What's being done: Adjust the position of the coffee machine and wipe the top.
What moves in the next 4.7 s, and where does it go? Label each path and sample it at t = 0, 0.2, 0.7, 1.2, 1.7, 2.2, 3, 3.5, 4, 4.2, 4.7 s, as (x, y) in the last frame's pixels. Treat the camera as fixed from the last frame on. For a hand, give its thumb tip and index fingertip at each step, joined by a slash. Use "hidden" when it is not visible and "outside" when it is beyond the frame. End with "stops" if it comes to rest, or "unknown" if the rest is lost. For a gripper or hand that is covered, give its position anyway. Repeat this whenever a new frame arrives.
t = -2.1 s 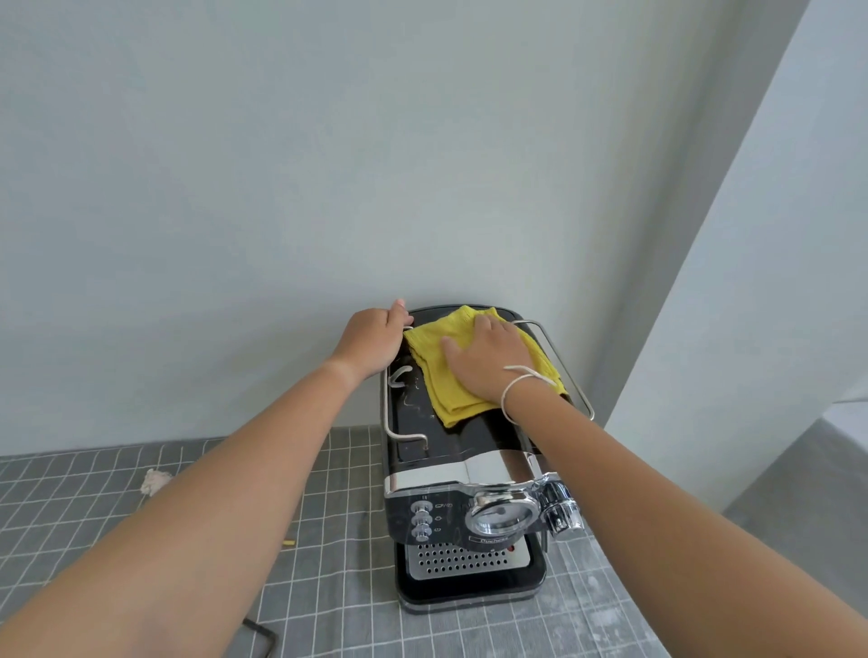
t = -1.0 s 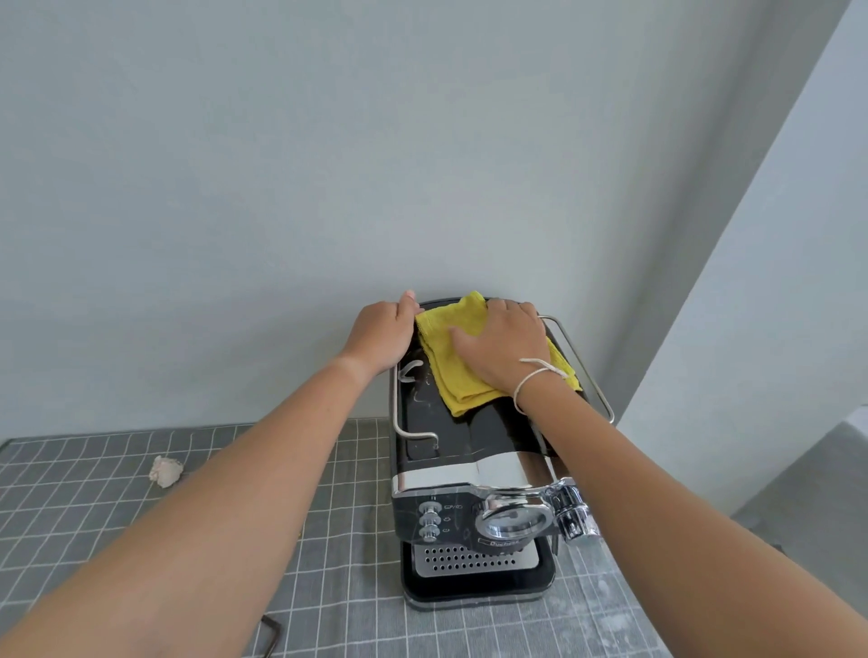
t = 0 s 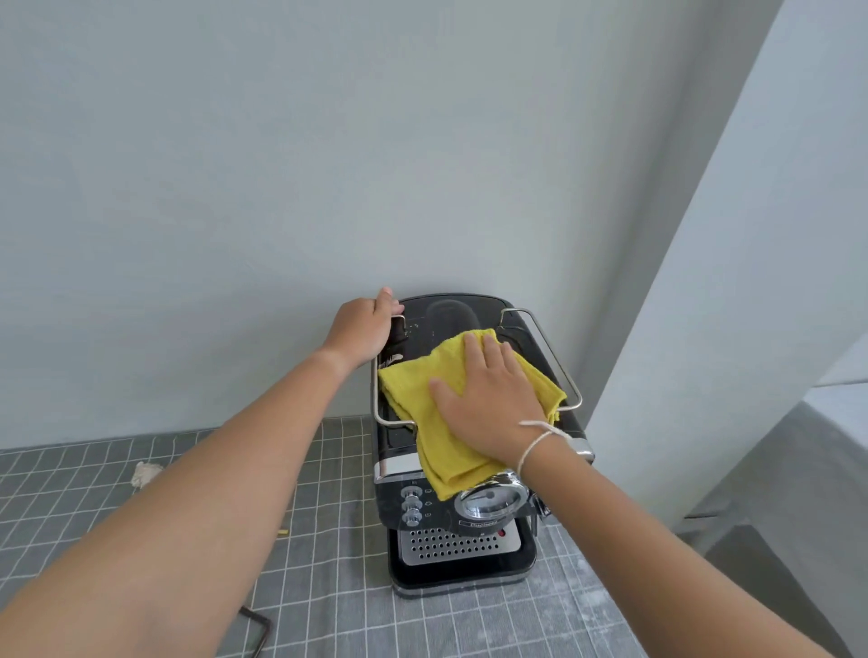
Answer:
yellow cleaning cloth: (461, 407) (480, 367) (471, 393) (481, 346) (465, 395) (464, 390) (453, 346) (452, 324) (459, 338) (458, 329) (463, 329)
left hand: (386, 290)/(402, 311) (385, 290)/(402, 310) (386, 290)/(402, 310) (386, 291)/(402, 310) (388, 292)/(404, 311) (383, 290)/(403, 309) (379, 292)/(381, 322) (383, 290)/(402, 311) stops
right hand: (434, 376)/(471, 327) (461, 333)/(512, 319) (446, 356)/(498, 329) (461, 316)/(521, 311) (429, 364)/(498, 328) (432, 361)/(487, 323) (425, 318)/(463, 299) (438, 296)/(482, 283) (430, 311)/(479, 285) (434, 301)/(471, 274) (439, 305)/(485, 341)

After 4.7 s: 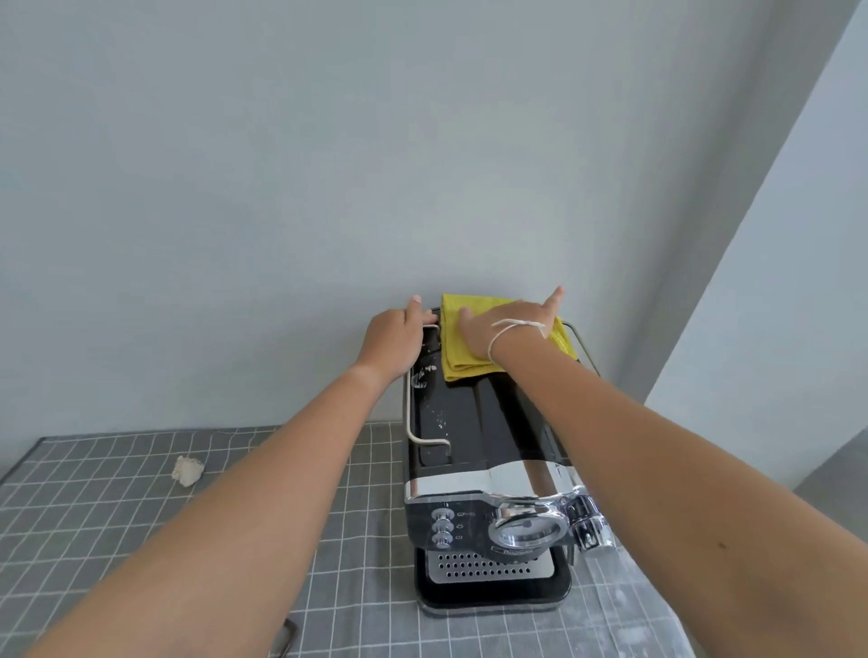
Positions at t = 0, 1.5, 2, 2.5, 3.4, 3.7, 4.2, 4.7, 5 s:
yellow cleaning cloth: (494, 335) (497, 330) (502, 371) (507, 381) (485, 365) (486, 363) (488, 385) (500, 412) (491, 404)
left hand: (415, 296)/(436, 316) (407, 297)/(420, 317) (404, 298)/(420, 317) (405, 299)/(425, 318) (397, 300)/(425, 321) (402, 301)/(423, 320) (403, 303)/(422, 322) (418, 309)/(424, 339) (417, 308)/(415, 341)
right hand: (469, 309)/(516, 348) (464, 304)/(476, 294) (447, 349)/(455, 325) (446, 358)/(437, 333) (428, 352)/(404, 344) (429, 349)/(403, 342) (439, 373)/(406, 381) (466, 402)/(429, 427) (464, 390)/(426, 418)

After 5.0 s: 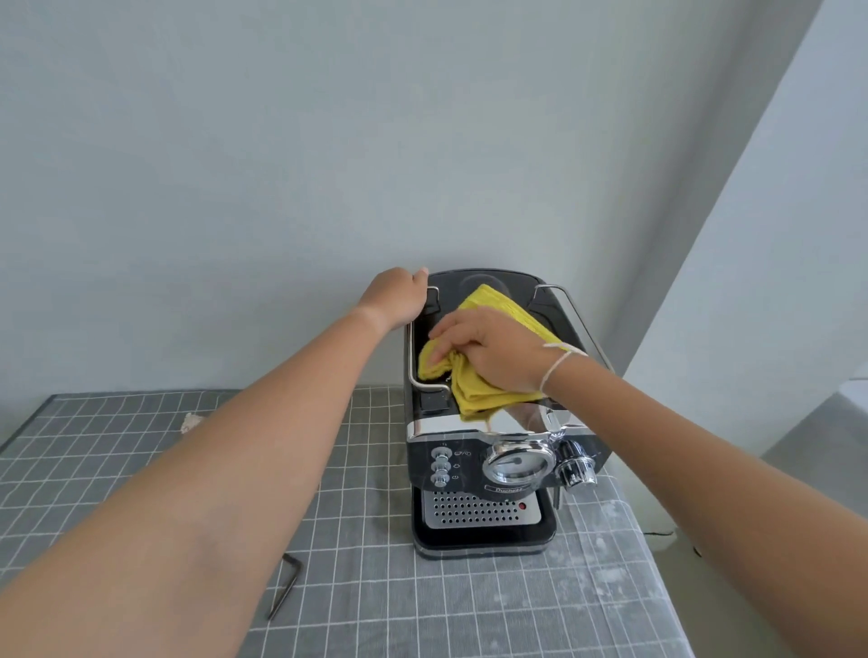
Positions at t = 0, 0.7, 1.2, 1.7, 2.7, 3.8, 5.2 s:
yellow cleaning cloth: (488, 351) (495, 356) (493, 336) (487, 329) (524, 370) (508, 326) (500, 297)
right hand: (463, 339)/(428, 363) (478, 346)/(439, 370) (472, 323)/(426, 332) (456, 324)/(410, 315) (506, 373)/(485, 404) (462, 312)/(484, 277) (467, 266)/(476, 275)

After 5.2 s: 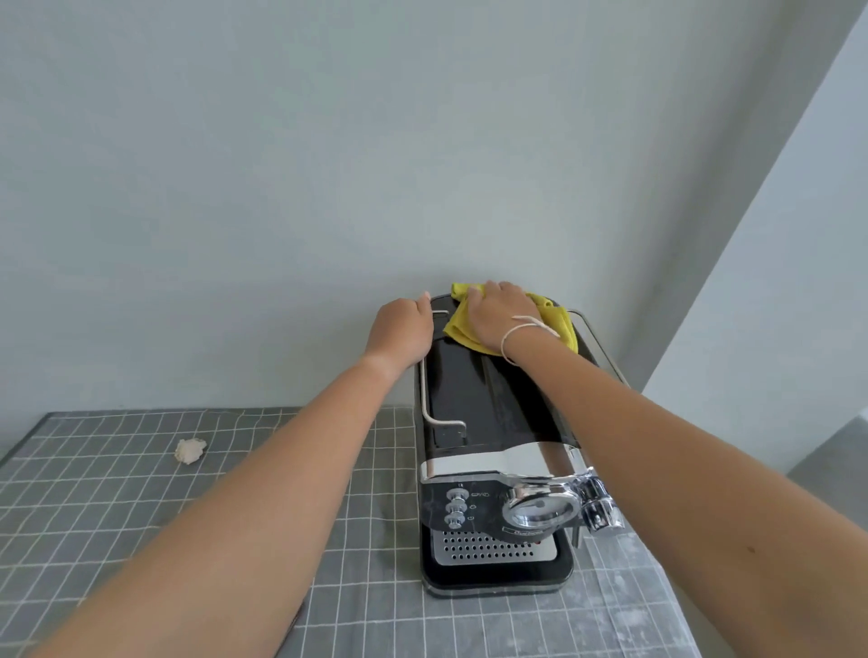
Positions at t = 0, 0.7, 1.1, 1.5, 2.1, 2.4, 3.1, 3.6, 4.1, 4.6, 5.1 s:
yellow cleaning cloth: (511, 320) (465, 314) (457, 304) (463, 306) (465, 308) (467, 311) (474, 311) (464, 306) (490, 305) (495, 307) (485, 313)
left hand: (420, 289)/(425, 328) (432, 325)/(437, 346) (430, 322)/(416, 325) (428, 321)/(435, 341) (428, 322)/(433, 322) (431, 325)/(434, 312) (428, 324)/(432, 316) (425, 321)/(430, 315) (426, 326)/(431, 317) (423, 326)/(427, 318) (423, 328)/(424, 324)
right hand: (477, 289)/(486, 297) (438, 298)/(422, 294) (438, 286)/(435, 289) (431, 293)/(431, 294) (426, 297)/(429, 294) (434, 296)/(435, 289) (427, 302)/(430, 296) (427, 287)/(430, 299) (444, 284)/(457, 295) (473, 276)/(484, 290) (429, 312)/(438, 294)

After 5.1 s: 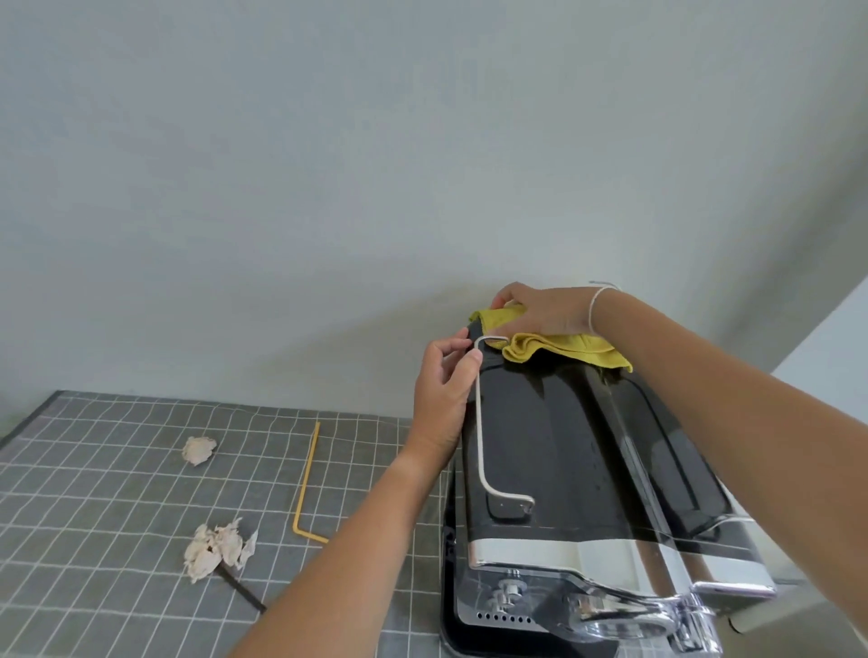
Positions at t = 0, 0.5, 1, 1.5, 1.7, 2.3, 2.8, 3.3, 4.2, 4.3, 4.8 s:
yellow cleaning cloth: (547, 341) (541, 336) (597, 339) (664, 391) (671, 406) (681, 428) (693, 483) (720, 543) (713, 475) (720, 492) (699, 462)
left hand: (476, 353)/(475, 347) (472, 354)/(469, 355) (469, 350)/(475, 326) (501, 327)/(504, 328) (501, 328)/(498, 326) (508, 336)/(501, 328) (647, 387)/(631, 351) (652, 422)/(634, 375) (637, 436)/(631, 390) (635, 437)/(632, 391) (642, 444)/(627, 392)
right hand: (482, 334)/(490, 310) (473, 334)/(476, 314) (563, 296)/(564, 314) (642, 354)/(629, 380) (657, 389)/(637, 397) (671, 414)/(650, 381) (687, 444)/(684, 396) (708, 470)/(668, 429) (725, 417)/(681, 391) (721, 446)/(691, 402) (695, 424)/(676, 378)

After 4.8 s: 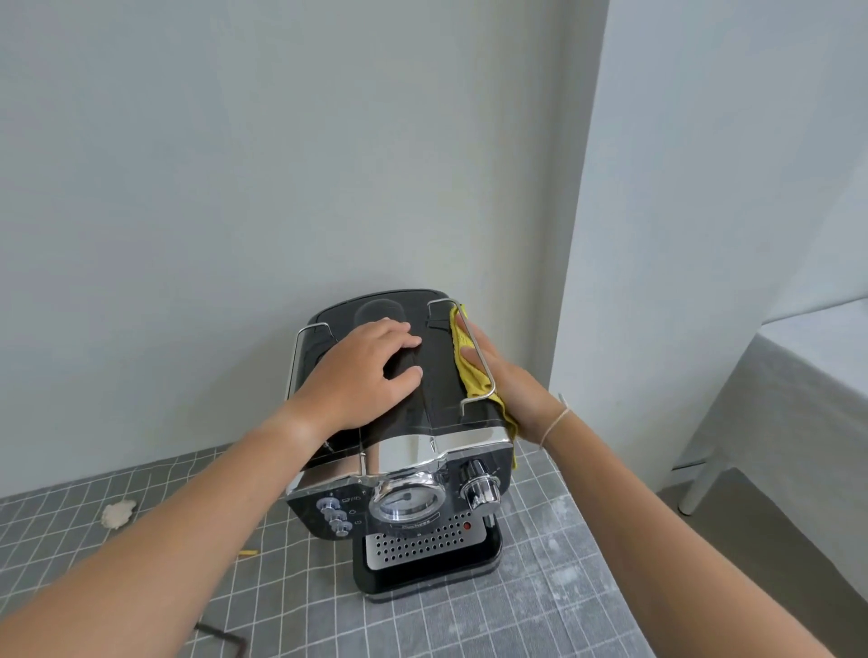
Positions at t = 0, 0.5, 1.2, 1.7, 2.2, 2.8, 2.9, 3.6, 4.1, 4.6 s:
yellow cleaning cloth: (476, 370) (489, 404) (464, 469) (406, 481) (370, 474) (299, 507) (292, 507) (337, 406) (350, 402) (344, 410)
left hand: (418, 369)/(421, 336) (419, 368)/(422, 337) (369, 331)/(384, 313) (338, 340)/(355, 321) (322, 328)/(339, 305) (319, 322)/(342, 309) (321, 322)/(343, 314) (309, 317)/(332, 339) (317, 318)/(341, 321) (315, 317)/(339, 322)
right hand: (456, 342)/(452, 314) (468, 359)/(456, 340) (425, 458)/(413, 426) (358, 464)/(353, 407) (322, 468)/(319, 427) (238, 512)/(261, 460) (232, 501)/(264, 451) (294, 389)/(311, 340) (293, 396)/(330, 356) (292, 398)/(311, 350)

